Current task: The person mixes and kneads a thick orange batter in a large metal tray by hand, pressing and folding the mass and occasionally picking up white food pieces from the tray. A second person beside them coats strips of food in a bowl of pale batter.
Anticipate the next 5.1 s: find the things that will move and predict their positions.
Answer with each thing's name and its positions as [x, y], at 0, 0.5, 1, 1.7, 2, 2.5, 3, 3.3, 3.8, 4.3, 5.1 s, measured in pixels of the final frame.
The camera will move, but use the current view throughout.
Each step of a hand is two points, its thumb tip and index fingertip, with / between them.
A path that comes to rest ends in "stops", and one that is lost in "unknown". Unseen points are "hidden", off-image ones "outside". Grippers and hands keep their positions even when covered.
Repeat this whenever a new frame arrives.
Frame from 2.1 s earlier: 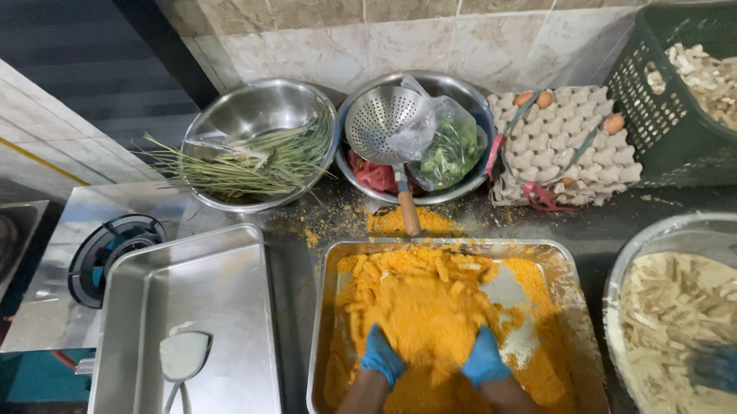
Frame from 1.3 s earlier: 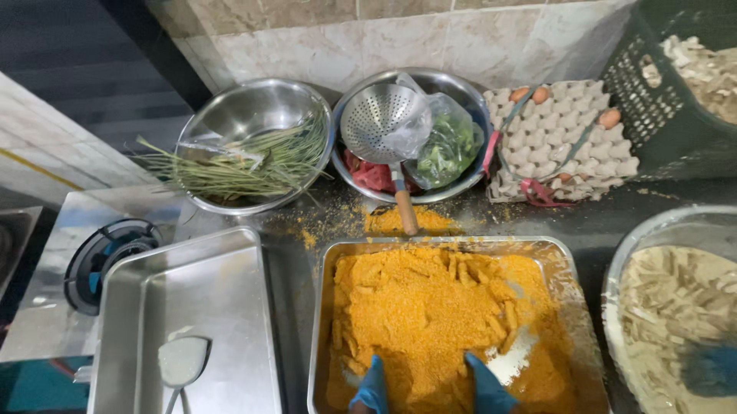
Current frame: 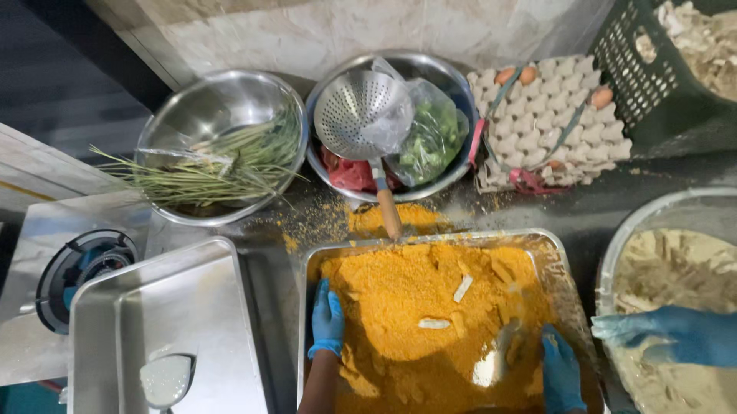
orange breadcrumb mixture with coated food strips: [424, 320] [421, 315] [427, 324] [422, 317] [429, 324] [421, 322] [426, 334] [419, 324] [396, 309] [411, 320] [419, 320]
left hand: [334, 286]/[326, 270] [351, 270]/[352, 254] [399, 318]/[410, 299] [366, 322]/[385, 320] [355, 330]/[355, 326] [346, 249]/[357, 248] [327, 315]/[327, 308] [343, 312]/[359, 315] [331, 300]/[352, 291] [349, 344]/[363, 349] [381, 354]/[395, 360]
right hand: [548, 327]/[546, 321] [465, 256]/[458, 246] [474, 289]/[467, 281] [460, 302]/[451, 294] [501, 309]/[488, 301] [444, 241]/[433, 245] [524, 355]/[525, 331] [482, 305]/[464, 305] [428, 271]/[408, 272] [485, 330]/[472, 336] [485, 347]/[473, 355]

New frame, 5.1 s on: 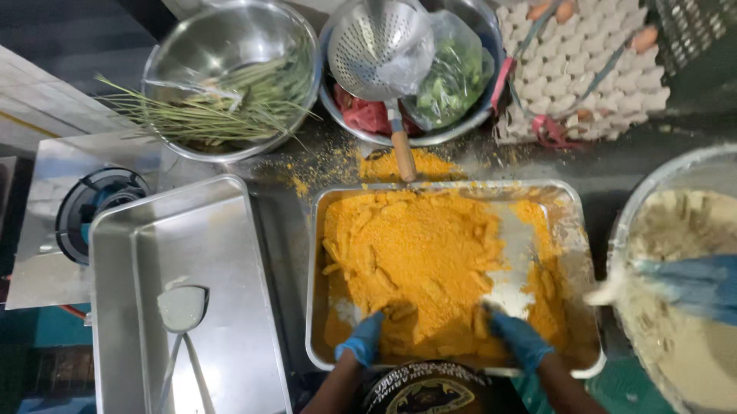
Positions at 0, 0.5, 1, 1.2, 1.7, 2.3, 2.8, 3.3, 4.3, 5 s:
left hand: [384, 300]/[397, 306] [422, 287]/[440, 284] [373, 304]/[383, 310] [364, 294]/[360, 290] [348, 198]/[344, 203] [367, 219]/[369, 226] [350, 248]/[344, 251] [363, 261]/[378, 277] [383, 281]/[410, 293] [350, 201]/[358, 204]
right hand: [486, 298]/[473, 306] [460, 295]/[441, 284] [485, 295]/[474, 308] [492, 281]/[484, 290] [451, 196]/[446, 195] [460, 247]/[449, 252] [507, 285]/[502, 283] [459, 279]/[432, 281] [465, 286]/[443, 287] [481, 197]/[469, 199]

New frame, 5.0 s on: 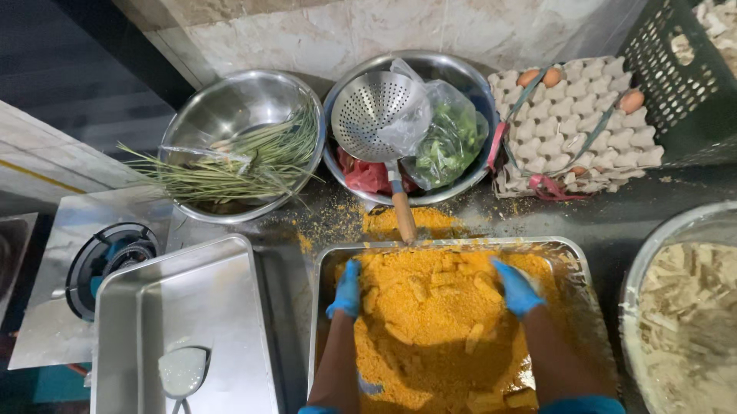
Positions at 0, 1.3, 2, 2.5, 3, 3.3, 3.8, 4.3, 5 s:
left hand: [354, 254]/[363, 255] [363, 315]/[370, 316] [386, 328]/[415, 321] [350, 341]/[345, 342] [415, 360]/[435, 363] [408, 325]/[430, 317] [369, 355]/[371, 367] [432, 359]/[447, 356] [350, 259]/[345, 250]
right hand: [485, 250]/[474, 251] [514, 309]/[495, 303] [475, 315]/[446, 309] [526, 329]/[514, 320] [474, 348]/[461, 354] [477, 329]/[460, 323] [528, 356]/[512, 361] [454, 350]/[450, 330] [521, 241]/[511, 238]

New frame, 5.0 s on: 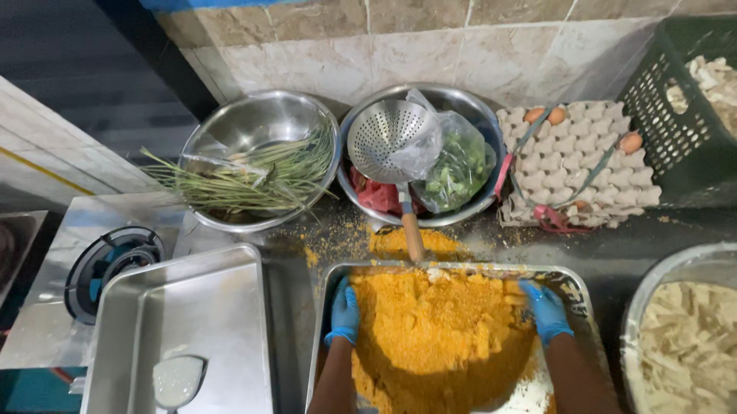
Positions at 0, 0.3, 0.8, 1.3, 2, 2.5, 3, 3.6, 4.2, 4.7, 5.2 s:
orange breadcrumb mixture with coated food strips: [440, 336] [437, 341] [438, 352] [436, 363] [434, 342] [442, 349] [436, 345] [438, 351] [441, 340] [437, 342] [427, 356]
left hand: [354, 276]/[349, 267] [356, 284]/[379, 277] [354, 320]/[355, 316] [348, 338]/[335, 334] [387, 322]/[409, 316] [348, 356]/[342, 361] [382, 331]/[405, 324] [373, 365]/[394, 388] [402, 359]/[403, 343] [351, 285]/[353, 277] [374, 328]/[375, 326]
right hand: [523, 269]/[514, 267] [462, 280]/[453, 283] [517, 332]/[513, 341] [538, 350]/[525, 354] [472, 306]/[456, 310] [527, 347]/[513, 350] [477, 347]/[461, 332] [493, 383]/[473, 395] [503, 336]/[477, 326] [517, 283]/[504, 277] [505, 375]/[497, 363]

